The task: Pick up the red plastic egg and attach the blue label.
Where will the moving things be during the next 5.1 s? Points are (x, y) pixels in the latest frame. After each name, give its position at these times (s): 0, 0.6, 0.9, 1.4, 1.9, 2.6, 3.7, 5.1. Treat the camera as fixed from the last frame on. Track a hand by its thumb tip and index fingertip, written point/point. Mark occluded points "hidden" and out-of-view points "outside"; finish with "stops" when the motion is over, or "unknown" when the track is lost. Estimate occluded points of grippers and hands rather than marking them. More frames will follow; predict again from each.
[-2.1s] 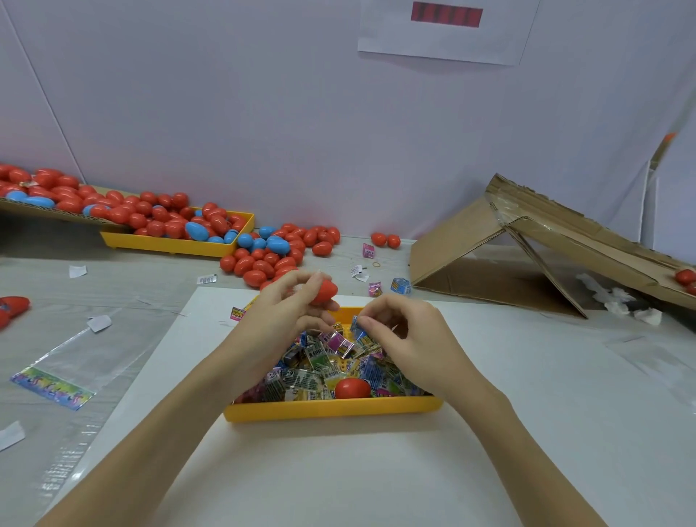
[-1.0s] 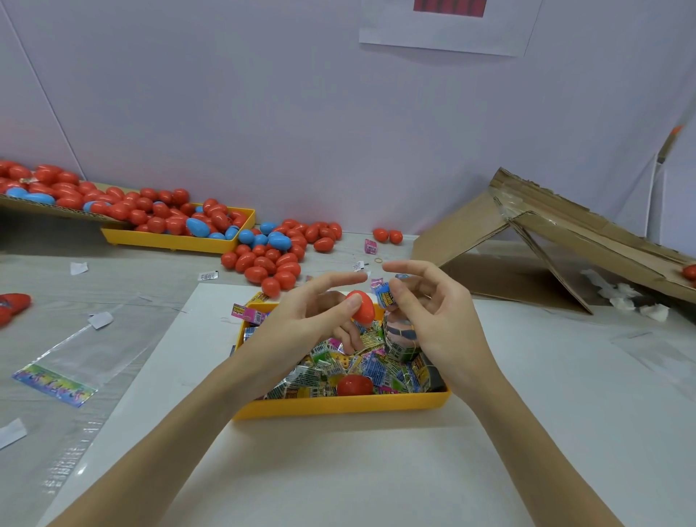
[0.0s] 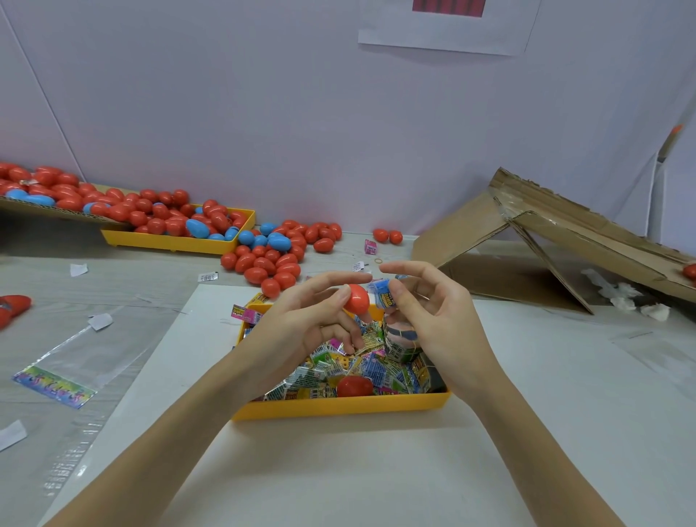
left hand: (350, 292)/(373, 278) (347, 285)/(368, 284) (347, 287)/(369, 283) (345, 291)/(358, 281) (349, 285)/(357, 279) (349, 282)/(361, 280) (354, 299)/(365, 273) (356, 301)/(367, 284)
right hand: (392, 282)/(382, 267) (384, 286)/(377, 268) (384, 287)/(376, 269) (384, 290)/(384, 285) (382, 288)/(373, 291) (379, 290)/(375, 290) (388, 287)/(376, 296) (387, 284)/(380, 296)

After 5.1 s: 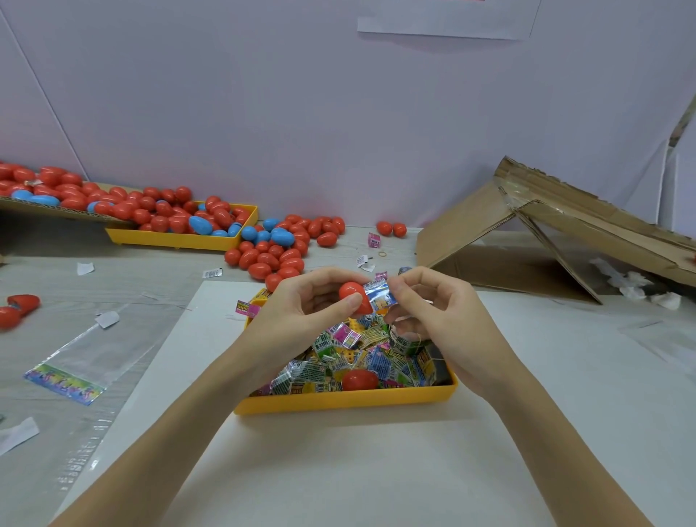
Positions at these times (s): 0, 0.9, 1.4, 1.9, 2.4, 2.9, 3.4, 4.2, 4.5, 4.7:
blue label sleeve: (378, 292) (394, 289) (386, 289) (381, 293) (375, 290) (375, 288) (374, 290) (375, 290) (381, 287) (381, 290)
left hand: (359, 295)/(371, 278) (361, 299)/(361, 275) (356, 285)/(370, 268) (360, 283)/(368, 270) (355, 290)/(359, 272) (354, 288)/(355, 271) (355, 288)/(353, 269) (371, 316)/(365, 265) (375, 310)/(361, 274) (374, 311)/(361, 279)
right hand: (391, 277)/(384, 289) (394, 288)/(384, 294) (392, 283)/(381, 287) (388, 287)/(378, 288) (382, 290)/(368, 290) (387, 283)/(375, 288) (386, 287)/(372, 291) (374, 300)/(364, 297) (375, 299)/(358, 297) (374, 295)/(355, 298)

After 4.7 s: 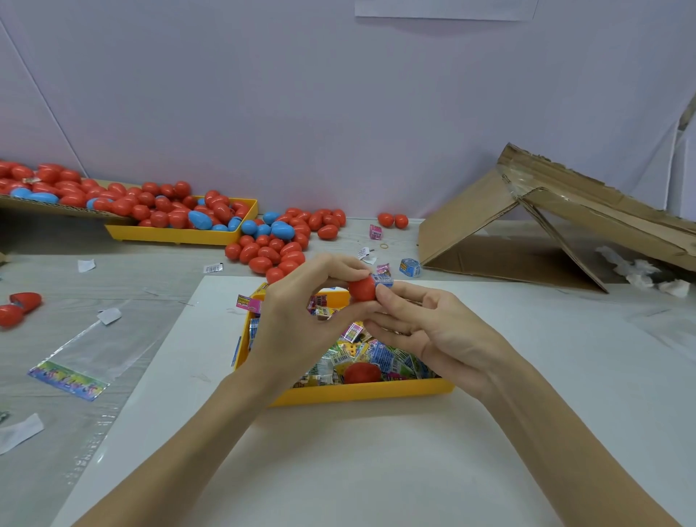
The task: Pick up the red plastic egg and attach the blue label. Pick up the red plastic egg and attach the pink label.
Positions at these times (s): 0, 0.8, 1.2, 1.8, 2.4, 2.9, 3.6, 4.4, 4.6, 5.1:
red plastic egg: (362, 288) (370, 293) (372, 290) (376, 297) (368, 281) (363, 283) (581, 195) hidden hidden hidden
blue label sleeve: (382, 281) (381, 302) (383, 300) (381, 305) (370, 280) (366, 282) (582, 193) hidden hidden hidden
red plastic egg: (385, 219) (385, 219) (385, 219) (385, 219) (385, 219) (385, 219) (385, 219) (372, 227) (371, 278) (337, 278)
left hand: (375, 303)/(361, 271) (360, 303)/(366, 266) (363, 303)/(367, 259) (369, 301)/(373, 267) (358, 286)/(361, 255) (373, 307)/(363, 255) (336, 291)/(332, 289) (337, 293)/(335, 284) (374, 321)/(378, 268) (342, 287)/(330, 268)
right hand: (374, 287)/(356, 290) (377, 286)/(358, 292) (377, 282)/(357, 284) (378, 283)/(351, 295) (377, 277)/(352, 289) (371, 285)/(359, 283) (451, 184)/(443, 166) (360, 232)/(367, 222) (355, 283)/(365, 278) (378, 301)/(370, 297)

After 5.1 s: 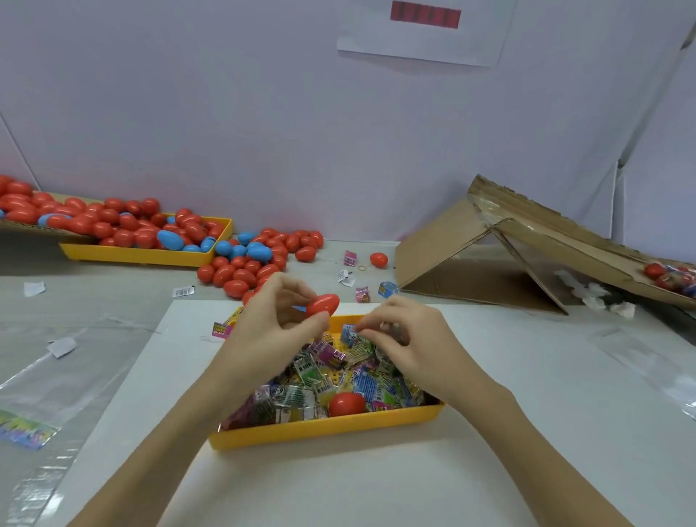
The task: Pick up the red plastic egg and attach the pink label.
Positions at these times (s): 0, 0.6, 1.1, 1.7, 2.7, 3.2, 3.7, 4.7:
red plastic egg: (322, 305) (314, 295) (315, 311) (325, 314) (342, 318) (341, 318) (341, 320) (331, 307)
pink label sleeve: (328, 354) (330, 351) (355, 332) (365, 308) (362, 304) (360, 305) (360, 307) (356, 303)
left hand: (326, 315)/(315, 295) (322, 298)/(327, 283) (310, 292)/(331, 295) (317, 298)/(337, 302) (338, 301)/(358, 298) (337, 300)/(355, 298) (339, 303)/(354, 304) (339, 308)/(343, 293)
right hand: (362, 328)/(354, 323) (332, 349)/(337, 349) (363, 327)/(350, 317) (369, 309)/(367, 302) (372, 306)/(367, 310) (368, 310)/(364, 311) (366, 314)/(360, 317) (367, 309)/(358, 309)

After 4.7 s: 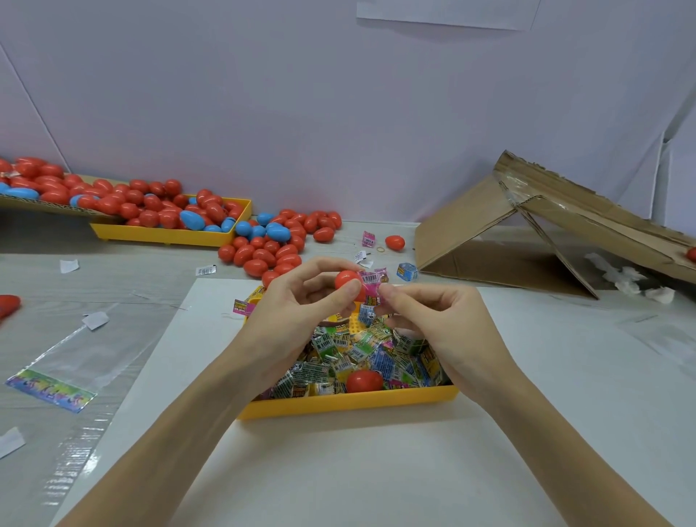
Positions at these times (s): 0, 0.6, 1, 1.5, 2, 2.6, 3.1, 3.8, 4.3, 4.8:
red plastic egg: (349, 285) (356, 290) (364, 288) (365, 296) (370, 294) (373, 292) (378, 301) (375, 303) (360, 281) (364, 300)
pink label sleeve: (374, 281) (378, 284) (386, 284) (380, 306) (388, 306) (383, 303) (383, 313) (381, 319) (365, 283) (366, 301)
left hand: (356, 286)/(361, 271) (366, 297)/(368, 270) (381, 313)/(378, 269) (369, 305)/(371, 257) (375, 308)/(380, 255) (361, 300)/(372, 256) (366, 303)/(379, 262) (369, 304)/(382, 265) (353, 278)/(378, 250) (357, 282)/(379, 265)
right hand: (385, 287)/(376, 288) (372, 297)/(364, 287) (380, 291)/(365, 287) (377, 298)/(360, 315) (377, 288)/(352, 318) (380, 282)/(352, 311) (380, 284)/(355, 306) (379, 284)/(357, 304) (368, 300)/(365, 261) (356, 320)/(370, 292)

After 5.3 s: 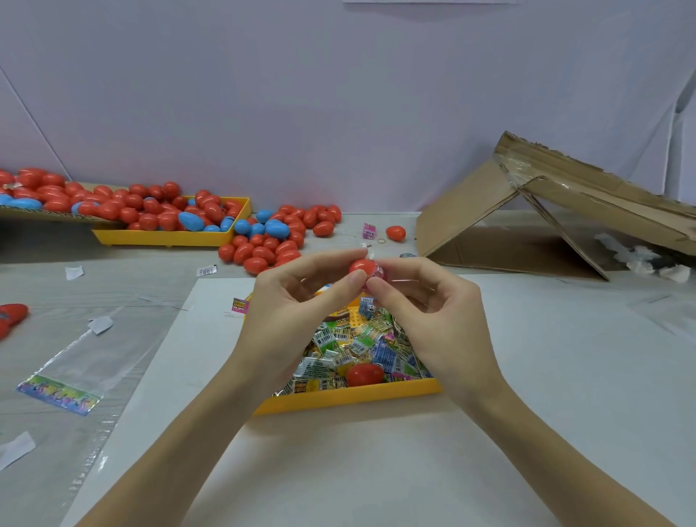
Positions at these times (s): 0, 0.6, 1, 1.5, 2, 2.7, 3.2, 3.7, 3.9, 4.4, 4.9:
red plastic egg: (364, 271) (365, 274) (368, 275) (360, 270) (366, 277) (363, 271) (361, 283) (362, 284) (364, 283) (365, 289) (366, 297)
pink label sleeve: (376, 272) (374, 274) (380, 275) (378, 269) (386, 274) (396, 264) (384, 279) (386, 283) (387, 280) (386, 288) (382, 308)
left hand: (358, 277)/(358, 250) (355, 276)/(359, 259) (358, 275)/(363, 259) (352, 268)/(359, 249) (359, 276)/(367, 255) (357, 273)/(364, 244) (360, 282)/(373, 252) (363, 291)/(371, 266) (362, 292)/(374, 265) (377, 307)/(372, 250) (372, 299)/(373, 247)
right hand: (374, 282)/(372, 259) (380, 280)/(378, 260) (372, 288)/(372, 273) (379, 283)/(370, 257) (379, 283)/(379, 271) (395, 267)/(390, 258) (378, 291)/(373, 276) (374, 297)/(370, 280) (375, 295)/(372, 280) (376, 290)/(368, 290) (371, 281)/(360, 310)

